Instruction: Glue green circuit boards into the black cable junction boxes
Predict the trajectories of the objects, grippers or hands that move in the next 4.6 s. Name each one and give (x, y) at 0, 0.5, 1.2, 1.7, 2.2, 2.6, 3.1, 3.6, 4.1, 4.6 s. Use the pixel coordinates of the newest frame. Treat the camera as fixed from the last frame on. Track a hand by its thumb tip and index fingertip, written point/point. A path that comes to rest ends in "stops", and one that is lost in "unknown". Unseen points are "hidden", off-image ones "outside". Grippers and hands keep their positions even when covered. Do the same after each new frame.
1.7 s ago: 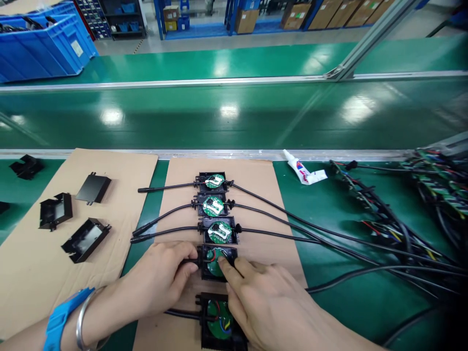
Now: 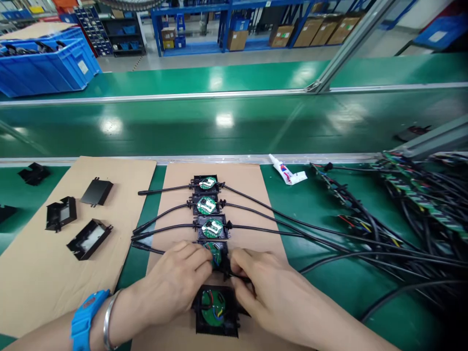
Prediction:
black junction box with wired green board: (215, 256) (211, 257) (213, 258) (214, 256) (210, 265) stops
left hand: (201, 273)/(210, 275) (198, 278)/(210, 277) (193, 282)/(220, 261) (200, 285)/(223, 264) (185, 232)/(190, 236) (193, 226)/(193, 236) (189, 225)/(196, 226) (181, 234)/(190, 232) (194, 237)/(208, 224) (200, 241)/(209, 243)
right hand: (243, 277)/(237, 277) (236, 266)/(236, 281) (239, 264)/(235, 266) (238, 256)/(235, 267) (252, 245)/(239, 242) (241, 236)/(232, 242) (227, 243)/(213, 228) (225, 240)/(214, 235) (235, 244)/(221, 230) (230, 227)/(233, 238)

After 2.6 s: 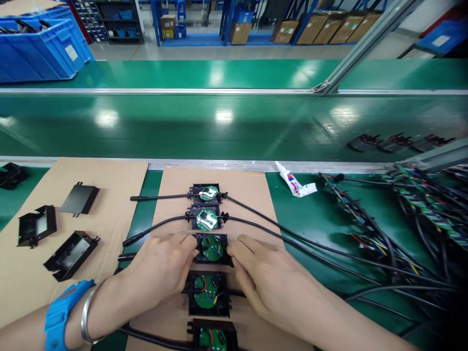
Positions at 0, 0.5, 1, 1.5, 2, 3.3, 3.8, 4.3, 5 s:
black junction box with wired green board: (211, 248) (209, 245) (208, 244) (212, 248) (212, 247) (216, 259) (207, 259) stops
left hand: (191, 248)/(191, 258) (186, 246)/(194, 246) (176, 255)/(187, 251) (191, 260)/(207, 245) (198, 264)/(208, 266) (208, 279)/(224, 268) (179, 223)/(185, 224) (185, 212)/(190, 215) (185, 217)/(180, 233)
right hand: (245, 263)/(234, 268) (229, 266)/(212, 246) (226, 263)/(214, 254) (238, 271)/(223, 252) (233, 249)/(236, 261) (238, 251)/(236, 263) (250, 243)/(234, 237) (224, 227)/(214, 223) (217, 235)/(206, 226)

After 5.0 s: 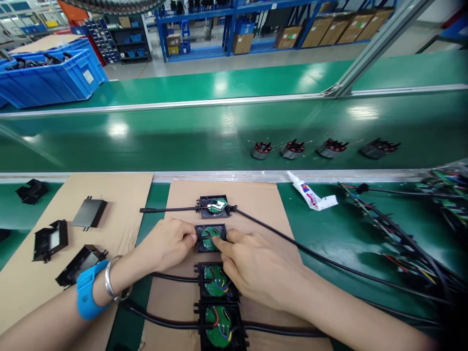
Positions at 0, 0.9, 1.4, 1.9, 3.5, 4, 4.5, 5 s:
left hand: (193, 233)/(188, 250) (187, 238)/(189, 233) (186, 259)/(202, 236) (198, 254)/(210, 246) (200, 259)/(224, 246) (201, 262)/(230, 251) (197, 265)/(221, 240) (199, 248)/(216, 222)
right hand: (227, 254)/(215, 242) (227, 258)/(216, 247) (227, 259)/(217, 247) (230, 265)/(221, 246) unknown

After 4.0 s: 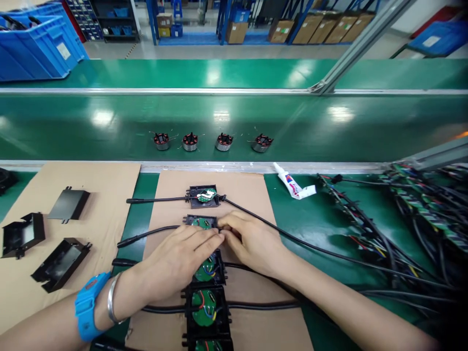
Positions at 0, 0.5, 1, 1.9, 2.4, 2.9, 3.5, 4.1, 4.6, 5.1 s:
black junction box with wired green board: (203, 196) (203, 196) (203, 196) (204, 199) (201, 196) (202, 205) (203, 206) (203, 205) (207, 205) (209, 206)
left hand: (190, 250)/(218, 238) (186, 253)/(210, 229) (188, 237)/(205, 211) (185, 198)/(185, 204) (184, 198)/(187, 201) (178, 208)/(184, 211) (189, 210)/(197, 203) (190, 217)/(201, 214) (197, 216)/(209, 210) (198, 216)/(212, 206)
right hand: (228, 230)/(220, 230) (226, 231)/(221, 234) (228, 223)/(220, 227) (224, 196)/(222, 201) (214, 203)/(206, 204) (214, 214)/(209, 215) (220, 219)/(206, 207) (219, 203)/(222, 215) (220, 207)/(222, 211) (220, 205)/(214, 209)

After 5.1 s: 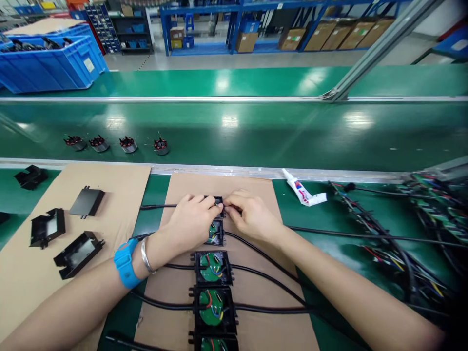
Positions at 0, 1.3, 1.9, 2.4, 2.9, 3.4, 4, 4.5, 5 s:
black junction box with wired green board: (216, 344) hidden outside (214, 276) (170, 204) (170, 142) (131, 152) stops
black junction box with wired green board: (213, 308) (198, 322) (214, 332) (213, 255) (176, 187) (167, 134) (125, 144) stops
black junction box with wired green board: (212, 267) (212, 267) (212, 267) (210, 238) (180, 179) (168, 125) (132, 136) stops
black junction box with wired green board: (214, 232) (214, 232) (214, 232) (208, 222) (184, 165) (165, 120) (128, 130) stops
black junction box with wired green board: (218, 207) (205, 212) (205, 212) (206, 212) (187, 155) (162, 116) (124, 126) stops
empty black plastic box: (48, 227) (48, 227) (48, 227) (48, 227) (48, 227) (48, 227) (35, 255) (112, 261) (115, 254)
empty black plastic box: (88, 202) (88, 202) (88, 202) (88, 202) (88, 202) (87, 202) (87, 203) (92, 219) (95, 221)
left hand: (207, 216)/(221, 208) (169, 339)/(189, 315) (159, 337)/(156, 325) (169, 262)/(175, 216) (146, 166)/(146, 163) (144, 153)/(143, 143) (24, 284)/(22, 261) (95, 297)/(85, 287) outside
right hand: (229, 207)/(223, 210) outside/(189, 310) outside/(266, 319) (287, 302)/(269, 223) (425, 191)/(393, 181) (187, 132)/(185, 127) (85, 213)/(80, 202) (75, 219)/(80, 211) (12, 198)/(15, 188)

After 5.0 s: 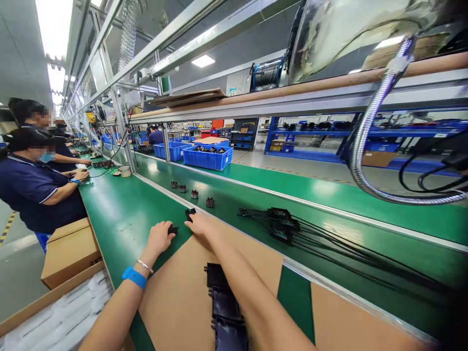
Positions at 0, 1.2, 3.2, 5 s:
empty black plastic box: (225, 304) outside hidden hidden
empty black plastic box: (230, 336) outside hidden hidden
empty black plastic box: (217, 276) (222, 313) hidden hidden
empty black plastic box: (190, 214) (218, 263) hidden outside
empty black plastic box: (173, 229) (220, 288) hidden hidden
left hand: (175, 230)/(172, 224) outside unknown
right hand: (187, 224)/(188, 218) (222, 304)/(217, 279) unknown

